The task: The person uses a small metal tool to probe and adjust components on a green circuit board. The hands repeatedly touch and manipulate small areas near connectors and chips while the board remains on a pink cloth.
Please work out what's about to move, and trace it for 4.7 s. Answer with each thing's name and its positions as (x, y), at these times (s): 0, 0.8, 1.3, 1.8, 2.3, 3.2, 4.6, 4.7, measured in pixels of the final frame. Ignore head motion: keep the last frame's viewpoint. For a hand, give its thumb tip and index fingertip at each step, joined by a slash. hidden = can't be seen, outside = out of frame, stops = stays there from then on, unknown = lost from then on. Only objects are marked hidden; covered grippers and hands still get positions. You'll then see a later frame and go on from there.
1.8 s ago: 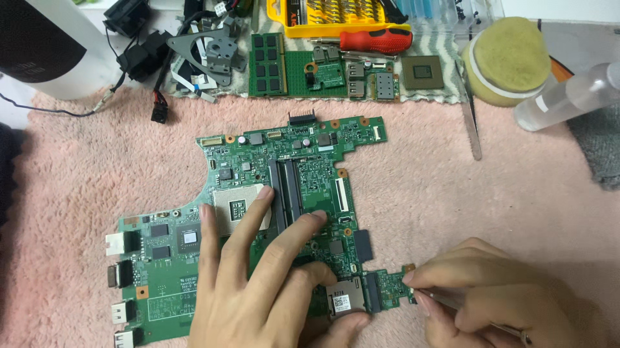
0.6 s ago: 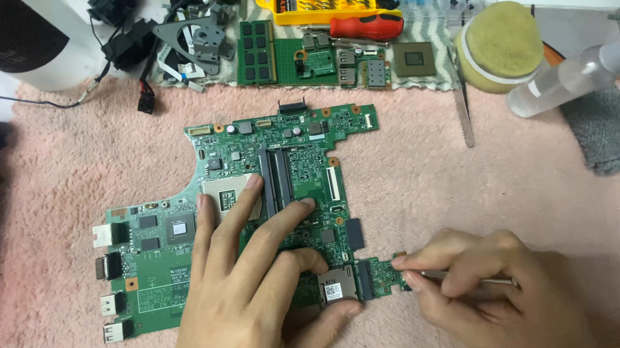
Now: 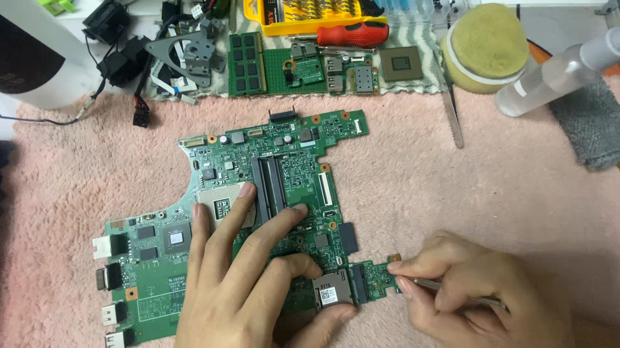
thin metal probe tool: (451, 291) (452, 287) (460, 282) (455, 283) (456, 281) (456, 285) stops
right hand: (404, 291)/(445, 297) (405, 291)/(455, 318) (410, 287)/(464, 308) (406, 287)/(463, 314) (408, 286)/(467, 315) (410, 289)/(464, 316) (410, 290)/(466, 319) (408, 292)/(468, 321)

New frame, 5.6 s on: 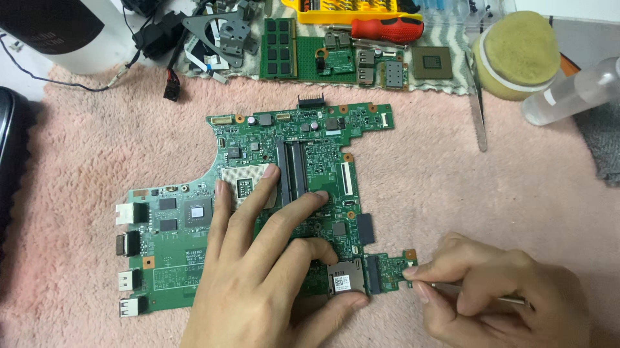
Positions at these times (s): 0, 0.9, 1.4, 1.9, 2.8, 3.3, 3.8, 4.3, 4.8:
thin metal probe tool: (467, 292) (466, 291) (467, 293) (465, 293) (466, 299) (466, 301) (463, 298) (463, 299) (455, 301)
right hand: (422, 296)/(464, 309) (420, 299)/(460, 313) (421, 298)/(466, 317) (417, 296)/(456, 312) (419, 303)/(459, 322) (427, 306)/(460, 335) (419, 299)/(467, 327) (418, 300)/(462, 325) (414, 309)/(448, 322)

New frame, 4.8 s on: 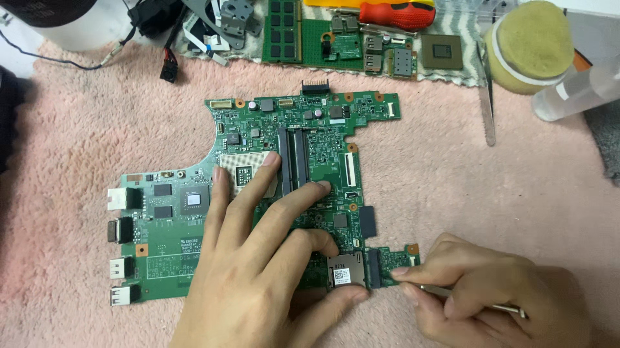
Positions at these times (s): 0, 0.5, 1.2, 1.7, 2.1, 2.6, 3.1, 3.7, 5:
thin metal probe tool: (457, 297) (458, 298) (457, 302) (462, 301) (460, 297) (458, 298) (465, 295) (458, 297) (478, 282)
left hand: (368, 288)/(324, 257) (368, 291)/(324, 259) (368, 288)/(324, 257) (369, 290)/(324, 258) (368, 287)/(325, 258) (370, 288)/(326, 258) (367, 289)/(326, 258) (367, 290)/(323, 259) (341, 203)/(313, 169)
right hand: (414, 304)/(450, 318) (410, 306)/(443, 311) (412, 304)/(436, 337) (410, 294)/(444, 343) (414, 302)/(442, 321) (417, 300)/(455, 329) (427, 308)/(450, 313) (411, 308)/(446, 316) (423, 282)/(452, 294)

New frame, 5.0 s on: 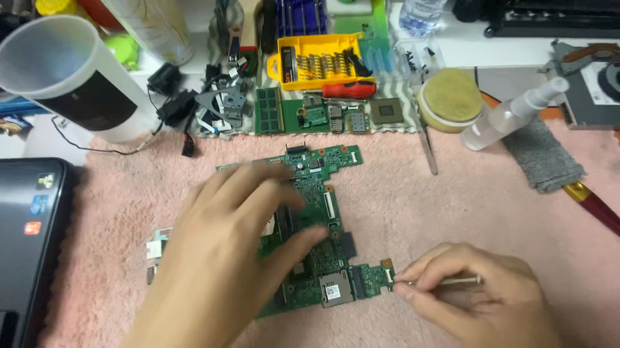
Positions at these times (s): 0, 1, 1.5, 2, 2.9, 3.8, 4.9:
thin metal probe tool: (438, 282) (409, 319) (402, 332) (401, 337) (403, 336) (398, 332) (398, 334)
left hand: (322, 232)/(299, 210) (365, 178)/(362, 167) (362, 181)/(357, 172) (360, 180)/(354, 171) stops
right hand: (399, 289)/(420, 295) (409, 336)/(389, 293) (392, 296)/(418, 309) (401, 308)/(394, 301) (397, 305)/(380, 293) (407, 306)/(382, 293) (412, 306)/(384, 292)

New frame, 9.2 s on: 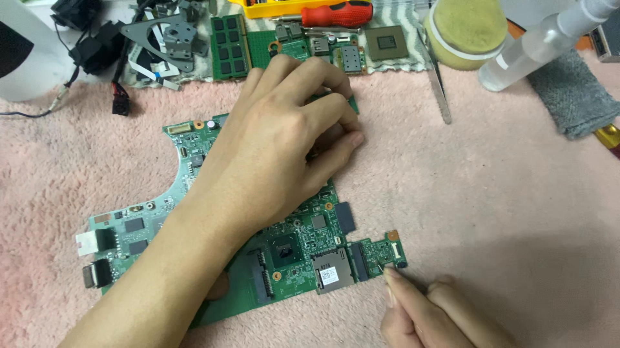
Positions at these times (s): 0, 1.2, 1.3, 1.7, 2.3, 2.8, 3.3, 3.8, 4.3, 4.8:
right hand: (413, 289)/(390, 271) (401, 289)/(385, 274) (402, 291)/(388, 270) (393, 282)/(395, 304) (403, 276)/(384, 274) (411, 281)/(387, 277) (408, 281)/(387, 280) (405, 278)/(388, 280) (398, 281)/(387, 274) (397, 290)/(403, 321)

